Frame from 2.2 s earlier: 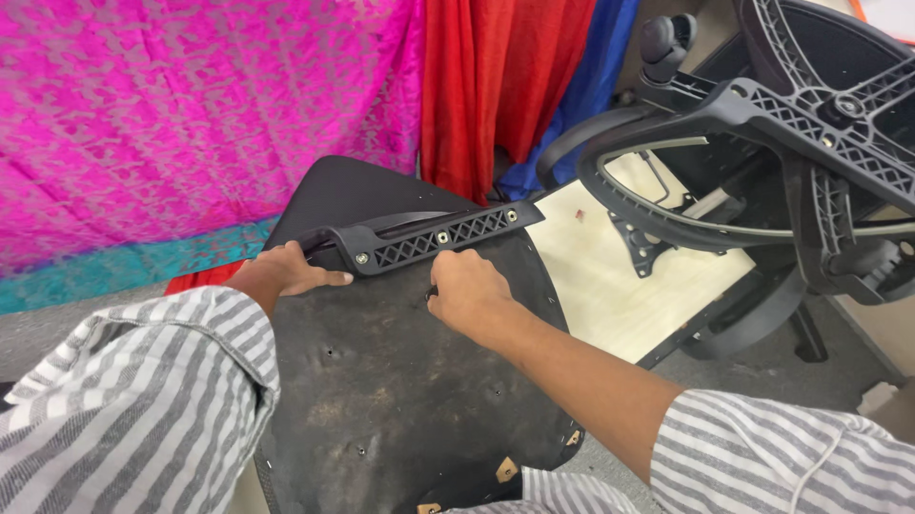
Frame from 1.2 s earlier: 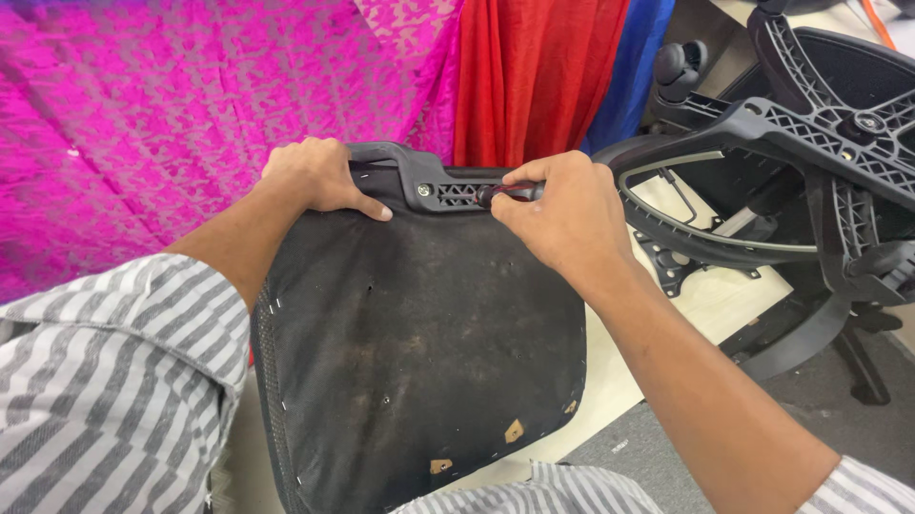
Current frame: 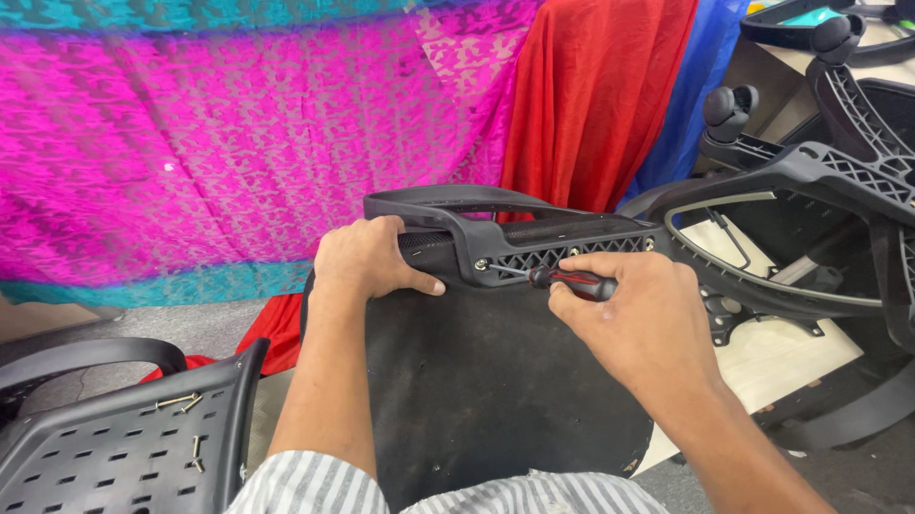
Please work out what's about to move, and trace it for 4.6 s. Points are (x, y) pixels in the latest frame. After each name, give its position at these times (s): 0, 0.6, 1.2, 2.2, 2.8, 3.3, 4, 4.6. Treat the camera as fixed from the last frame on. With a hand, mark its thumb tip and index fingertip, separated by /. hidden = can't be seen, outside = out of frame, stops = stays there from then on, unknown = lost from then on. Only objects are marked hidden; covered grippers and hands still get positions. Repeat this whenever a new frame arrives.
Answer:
black chair seat with armrest: (479, 364) (471, 358) (475, 360) (476, 362) (476, 365) (476, 367) (466, 362) (457, 353)
red and black screwdriver: (560, 278) (536, 278) (534, 279) (516, 270) (514, 276) (516, 275) (511, 281) (502, 275)
left hand: (435, 298)/(389, 251) (427, 298)/(388, 245) (427, 299)/(388, 233) (425, 301)/(387, 235) (423, 304)/(386, 244) (424, 307)/(387, 246) (428, 309)/(385, 259) (427, 309)/(384, 258)
right hand: (555, 289)/(570, 266) (535, 292)/(544, 262) (534, 299)/(542, 272) (555, 308)/(503, 279) (512, 290)/(515, 269) (506, 288)/(522, 264) (518, 306)/(505, 276) (518, 257)/(556, 281)

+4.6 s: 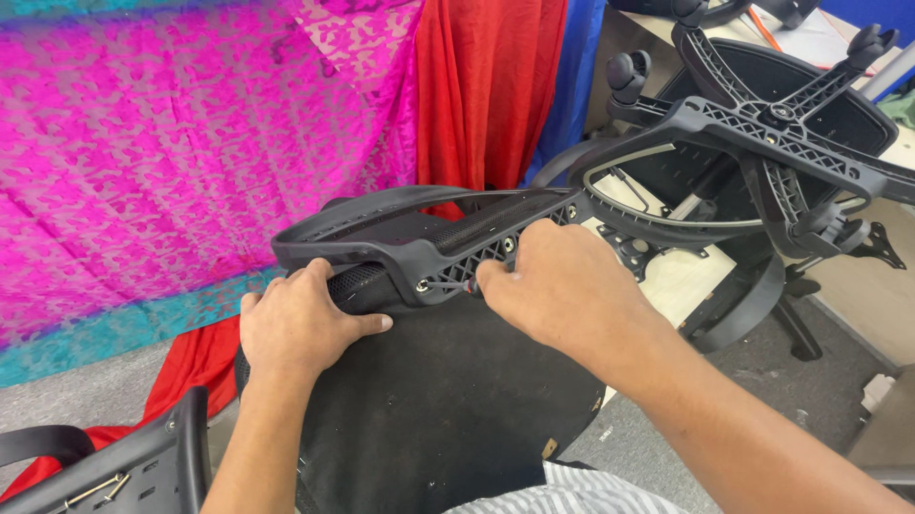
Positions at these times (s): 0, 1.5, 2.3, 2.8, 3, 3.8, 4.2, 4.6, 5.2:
red and black screwdriver: (473, 287) (479, 293) (443, 281) (453, 280) (467, 278) (472, 271) (475, 267) (486, 276) (461, 290)
left hand: (388, 332)/(327, 286) (382, 337)/(320, 292) (384, 333)/(316, 286) (385, 338)/(322, 297) (385, 339)/(321, 294) (380, 341)/(316, 297) (380, 344)/(315, 293) (378, 342)/(312, 293) (375, 342)/(307, 293)
right hand: (488, 266)/(528, 283) (499, 299)/(509, 294) (517, 316)/(500, 304) (475, 282)/(505, 286) (495, 281)/(540, 306) (489, 338)/(472, 285) (449, 269)/(467, 249) (473, 277)/(497, 291) (491, 318)/(457, 301)

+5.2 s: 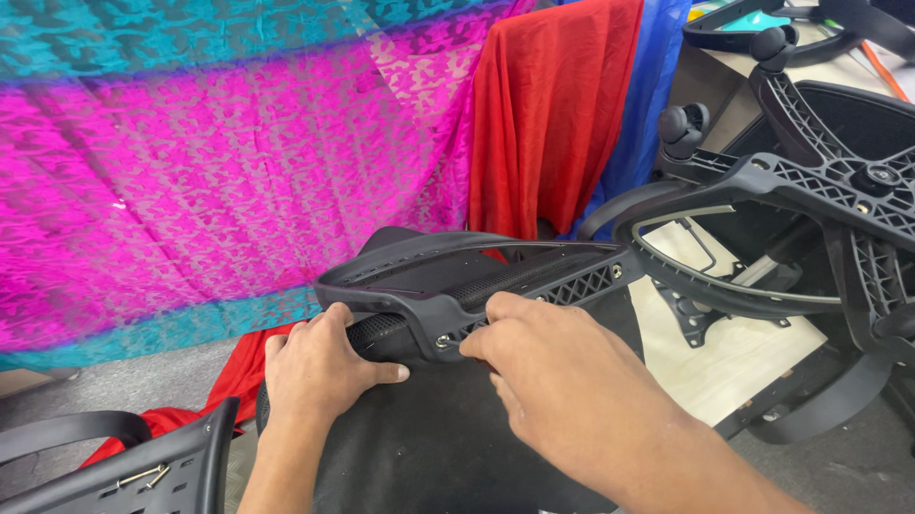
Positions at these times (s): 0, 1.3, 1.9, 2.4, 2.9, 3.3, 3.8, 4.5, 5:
red and black screwdriver: (483, 350) (494, 342) (498, 344) (465, 342) (508, 331) (498, 344) (493, 365) (496, 346) (492, 344)
left hand: (403, 383)/(346, 328) (403, 378)/(345, 323) (402, 378)/(344, 323) (402, 376)/(344, 321) (418, 365)/(346, 325) (430, 346)/(334, 333) (427, 344)/(334, 334) (433, 345)/(336, 338) (434, 345)/(337, 340)
right hand: (510, 383)/(478, 360) (496, 365)/(494, 341) (499, 359)/(505, 332) (517, 379)/(487, 359) (488, 325)/(514, 308) (476, 354)/(492, 328) (496, 389)/(481, 345) (495, 354)/(500, 335) (499, 371)/(492, 345)

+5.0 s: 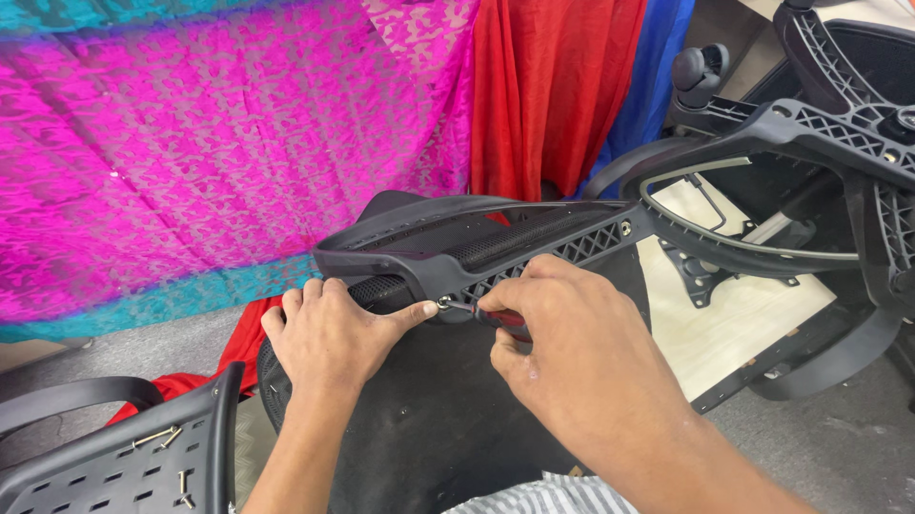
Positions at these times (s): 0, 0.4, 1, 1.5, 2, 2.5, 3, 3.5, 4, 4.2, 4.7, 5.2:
red and black screwdriver: (497, 317) (509, 313) (470, 309) (501, 323) (488, 316) (475, 310) (461, 303) (463, 301) (463, 305) stops
left hand: (437, 315)/(337, 311) (435, 316)/(337, 311) (433, 317)/(338, 314) (431, 317)/(334, 307) (426, 318)/(330, 308) (427, 316)/(331, 306) (424, 316)/(329, 309) (422, 314)/(332, 307) (424, 316)/(331, 310) (423, 317)/(329, 311) (408, 310)/(333, 302) (422, 313)/(328, 310)
right hand: (504, 346)/(497, 317) (512, 313)/(545, 333) (498, 356)/(484, 316) (487, 340)/(507, 324) (514, 383)/(496, 370) (460, 288)/(483, 263) (475, 297)/(515, 305) (447, 323)/(474, 281) (465, 307)/(501, 311) (473, 317)/(494, 309) (421, 320)/(502, 344) (467, 329)/(492, 320)

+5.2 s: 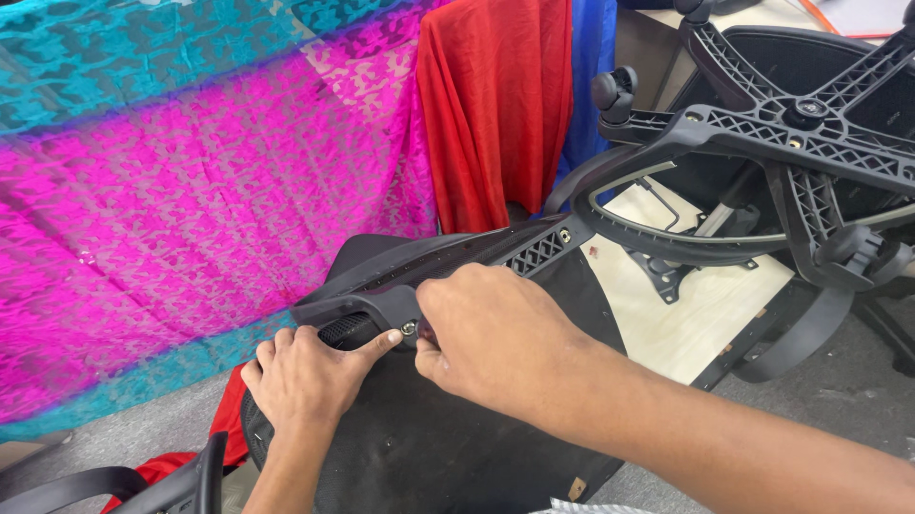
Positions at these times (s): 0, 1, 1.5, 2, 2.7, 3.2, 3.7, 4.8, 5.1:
red and black screwdriver: (426, 330) (426, 338) (437, 340) (444, 334) (444, 336) (445, 335) (452, 334) (419, 334) (415, 332)
right hand: (433, 344)/(456, 333) (408, 348)/(462, 327) (441, 363)/(447, 339) (435, 339)/(473, 345) (434, 349)/(457, 331) (450, 352)/(456, 329) (456, 329)/(495, 340) (430, 347)/(458, 325) (433, 338)/(424, 317)

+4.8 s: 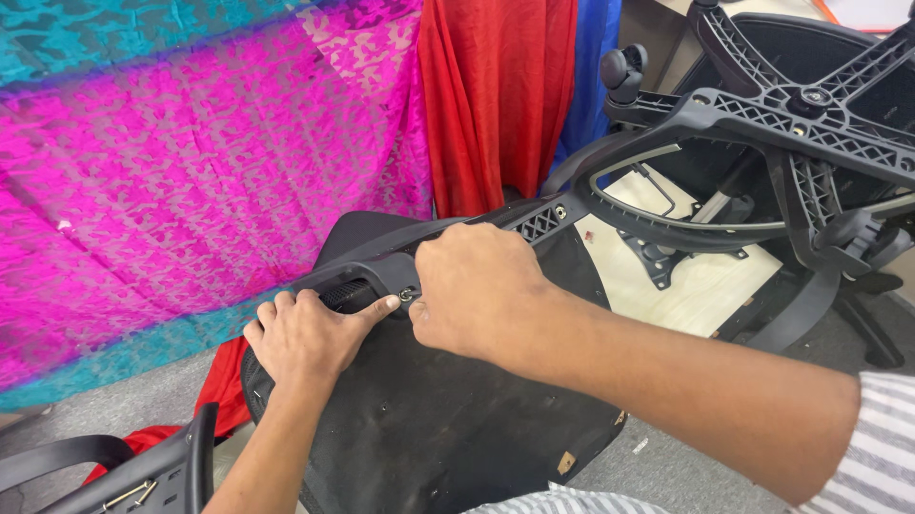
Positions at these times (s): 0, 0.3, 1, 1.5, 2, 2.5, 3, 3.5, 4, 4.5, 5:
black chair seat with armrest: (432, 374) (436, 378) (439, 386) (436, 388) (435, 384) (440, 390) (442, 392) (440, 390) (439, 386) (443, 386) (447, 383)
red and black screwdriver: (416, 296) (412, 295) (403, 293) (406, 286) (401, 286) (396, 255) (405, 278) (425, 292) (431, 282) (438, 316) (427, 299)
right hand: (426, 308)/(454, 290) (430, 300)/(422, 279) (419, 270)/(435, 248) (420, 282)/(406, 261) (405, 258)/(417, 226) (370, 277)/(369, 224) (393, 294)/(408, 258) (433, 289)/(440, 259) (416, 292)/(427, 244) (439, 331)/(444, 307) (414, 296)/(429, 292)

